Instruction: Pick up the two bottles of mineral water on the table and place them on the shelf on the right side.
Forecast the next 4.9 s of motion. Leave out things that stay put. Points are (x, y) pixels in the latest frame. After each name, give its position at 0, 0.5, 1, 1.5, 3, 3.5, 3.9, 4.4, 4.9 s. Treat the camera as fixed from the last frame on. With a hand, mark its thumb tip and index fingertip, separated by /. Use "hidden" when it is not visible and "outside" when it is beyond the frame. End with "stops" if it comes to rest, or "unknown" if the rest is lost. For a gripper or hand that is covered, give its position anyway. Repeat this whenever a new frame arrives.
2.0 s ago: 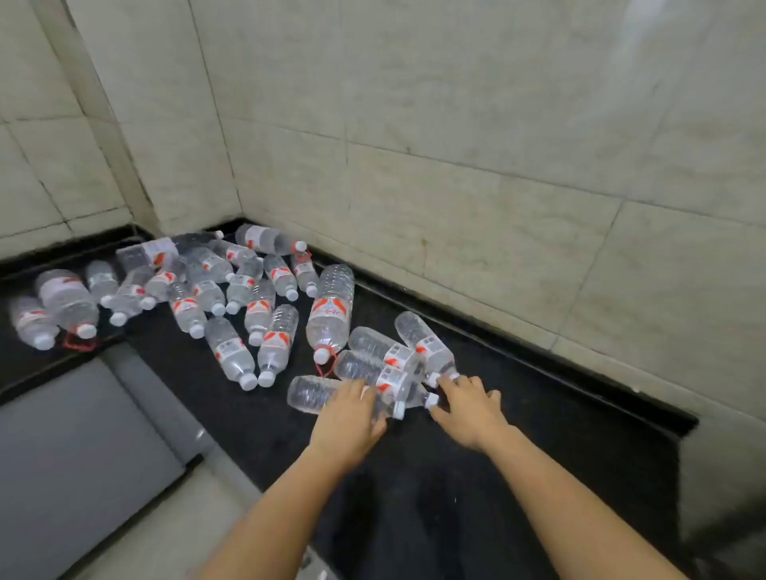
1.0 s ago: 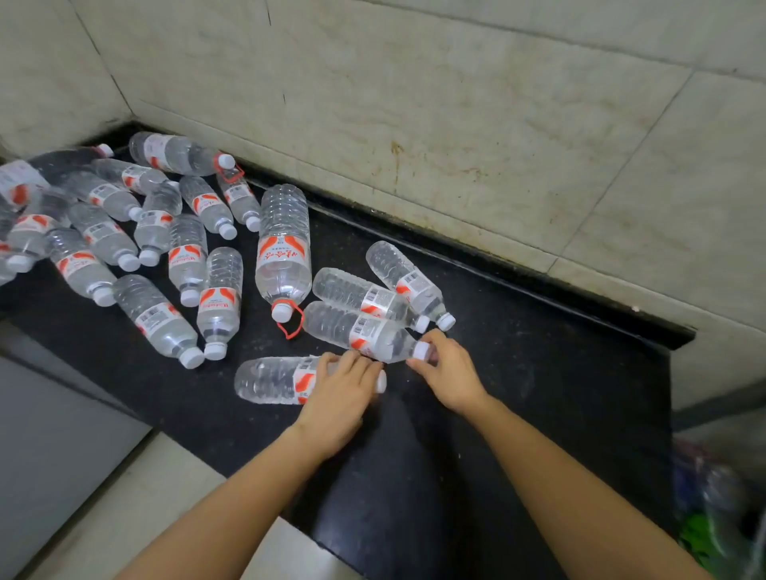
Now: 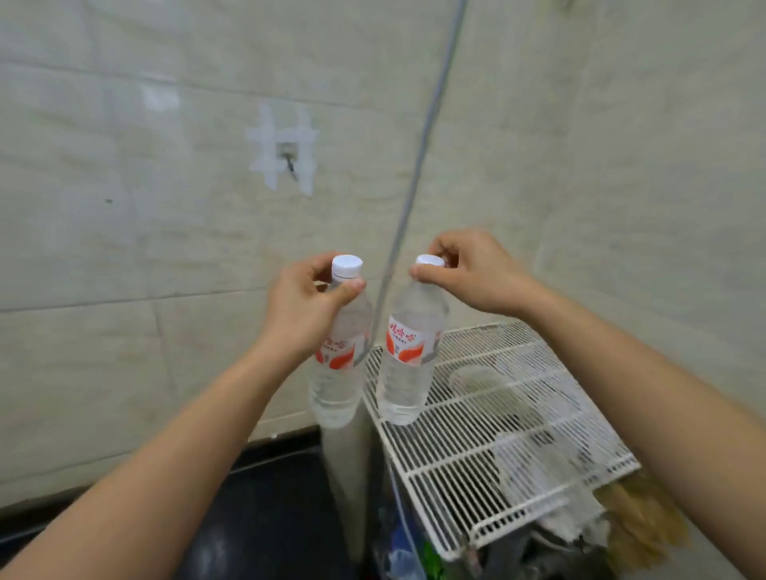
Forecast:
small clear water bottle with red and white label: (340, 348) (528, 294) (540, 285) (536, 287) hidden hidden hidden hidden hidden
small clear water bottle with red and white label: (412, 343) (565, 290) (568, 280) (564, 281) hidden hidden hidden hidden hidden
left hand: (363, 281)/(362, 264) (529, 254)/(522, 246) (544, 250)/(530, 245) (539, 257)/(525, 245) outside/(208, 559) outside outside outside outside
right hand: (410, 270)/(430, 274) (548, 250)/(555, 255) (555, 252)/(566, 255) (551, 255)/(555, 251) (307, 512)/(303, 471) outside outside outside outside

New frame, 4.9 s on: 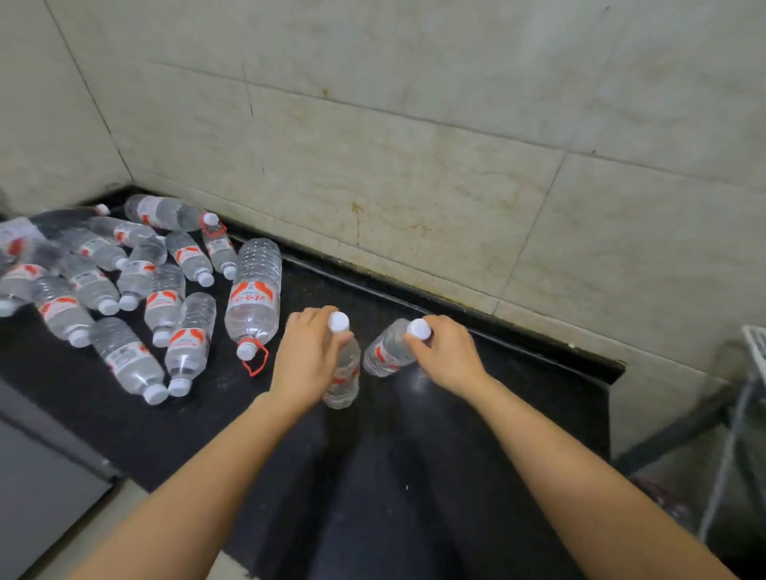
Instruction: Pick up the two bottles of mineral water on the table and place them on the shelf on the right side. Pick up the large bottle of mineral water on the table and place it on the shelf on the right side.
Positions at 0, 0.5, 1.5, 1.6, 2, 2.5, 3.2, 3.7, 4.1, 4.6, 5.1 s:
small clear water bottle with red and white label: (341, 365) (549, 524) outside outside outside outside outside stops
small clear water bottle with red and white label: (394, 347) (717, 556) outside outside outside outside outside stops
left hand: (348, 329)/(341, 316) (638, 471)/(623, 443) outside outside outside outside outside outside (394, 463)/(377, 427) (202, 434)/(199, 408) (210, 350)/(217, 321)
right hand: (408, 332)/(421, 342) outside outside outside outside outside outside outside (480, 460)/(488, 418) (259, 424)/(284, 398) (233, 361)/(241, 375)

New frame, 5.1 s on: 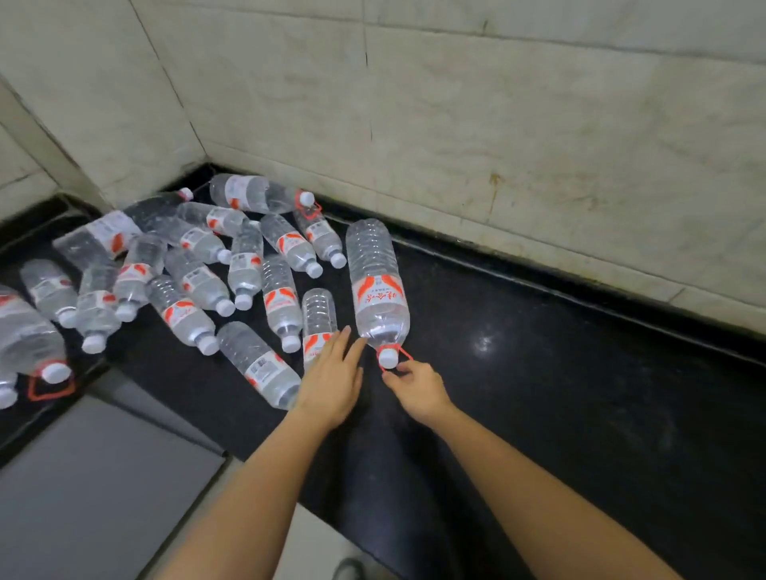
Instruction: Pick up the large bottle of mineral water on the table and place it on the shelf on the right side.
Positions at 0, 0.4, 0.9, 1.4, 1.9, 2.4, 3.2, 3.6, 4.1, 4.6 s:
large water bottle with red handle: (377, 287) (378, 287) (404, 294) (517, 360) outside hidden hidden hidden hidden hidden
left hand: (362, 363)/(361, 328) (365, 330)/(383, 295) (413, 334)/(444, 285) (561, 414)/(580, 329) outside unknown
right hand: (386, 374)/(393, 388) (386, 349)/(376, 356) (452, 342)/(444, 367) (641, 384)/(650, 421) outside unknown

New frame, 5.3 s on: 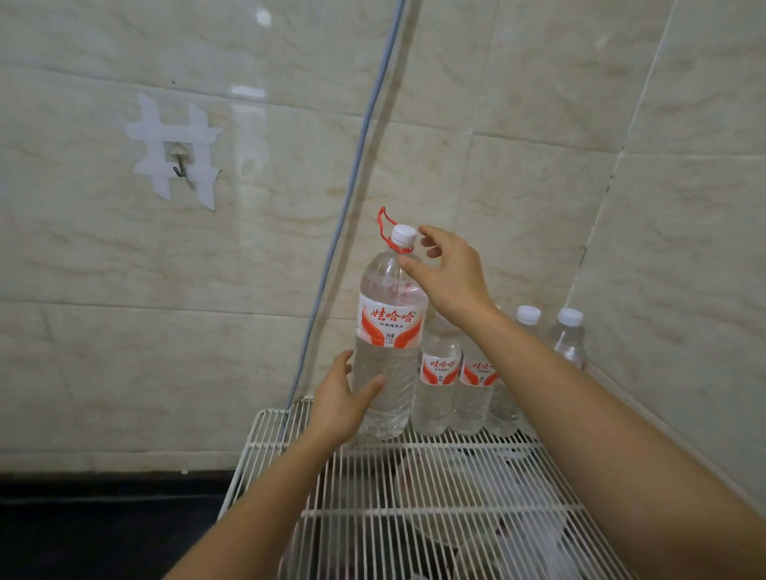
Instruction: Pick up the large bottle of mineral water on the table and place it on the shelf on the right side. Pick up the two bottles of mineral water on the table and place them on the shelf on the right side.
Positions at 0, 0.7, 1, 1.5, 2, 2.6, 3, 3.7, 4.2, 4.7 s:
small clear water bottle with red and white label: hidden outside outside outside outside outside hidden hidden outside (558, 458)
small clear water bottle with red and white label: outside outside outside outside outside outside outside outside (508, 553) (604, 442)
left hand: (386, 373)/(351, 344) outside unknown
right hand: (401, 255)/(418, 225) outside/(18, 572) outside unknown

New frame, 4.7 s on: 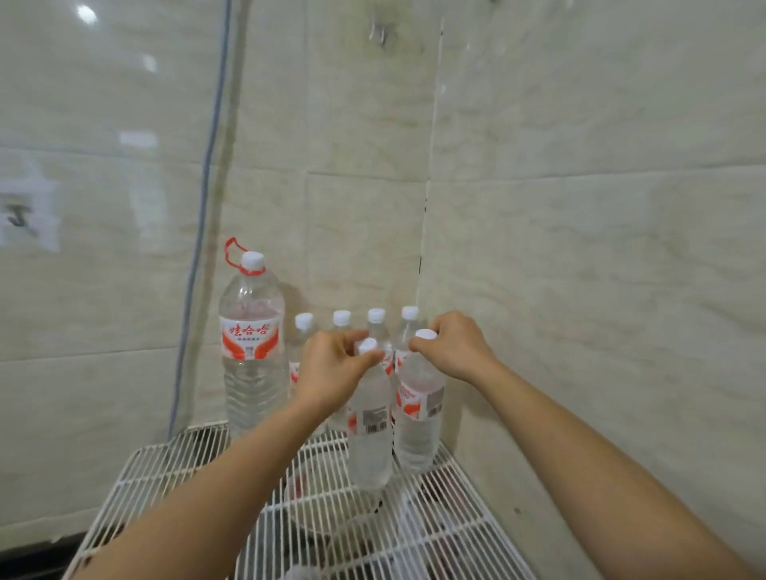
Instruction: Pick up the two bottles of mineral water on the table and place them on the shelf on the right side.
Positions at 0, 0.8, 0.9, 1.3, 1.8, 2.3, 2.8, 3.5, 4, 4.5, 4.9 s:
small clear water bottle with red and white label: (369, 416) (371, 402) (372, 402) (373, 402) (373, 401) (372, 399) (386, 390) stops
small clear water bottle with red and white label: (419, 402) (416, 397) (418, 394) (417, 394) (417, 393) (416, 392) (422, 388) stops
left hand: (382, 347)/(365, 326) (377, 342)/(375, 325) (380, 342)/(380, 325) (376, 341)/(381, 328) (395, 342)/(387, 326) (387, 345)/(365, 353) (398, 336)/(376, 349) (314, 387)/(308, 364) outside unknown
right hand: (414, 342)/(437, 347) (419, 350)/(423, 347) (414, 348)/(431, 344) (408, 348)/(419, 340) (403, 348)/(423, 342) (403, 348)/(426, 345) (406, 343)/(425, 339) (351, 368)/(357, 363) outside unknown

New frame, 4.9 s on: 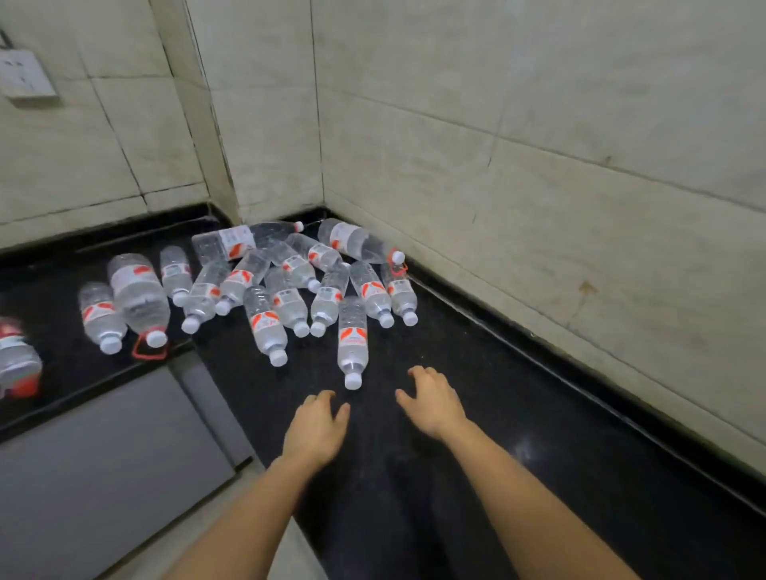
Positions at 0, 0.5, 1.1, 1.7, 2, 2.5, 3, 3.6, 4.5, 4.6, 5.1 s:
small clear water bottle with red and white label: (352, 340) (352, 338) (344, 354) outside outside hidden hidden hidden hidden hidden hidden
small clear water bottle with red and white label: (371, 293) (371, 293) (390, 323) outside outside hidden hidden hidden hidden hidden hidden
left hand: (347, 402)/(331, 391) (361, 369)/(361, 383) (325, 386)/(317, 398) (509, 564)/(468, 561) outside unknown
right hand: (397, 389)/(410, 370) (378, 317)/(385, 323) (400, 345)/(407, 358) (625, 544)/(645, 550) unknown

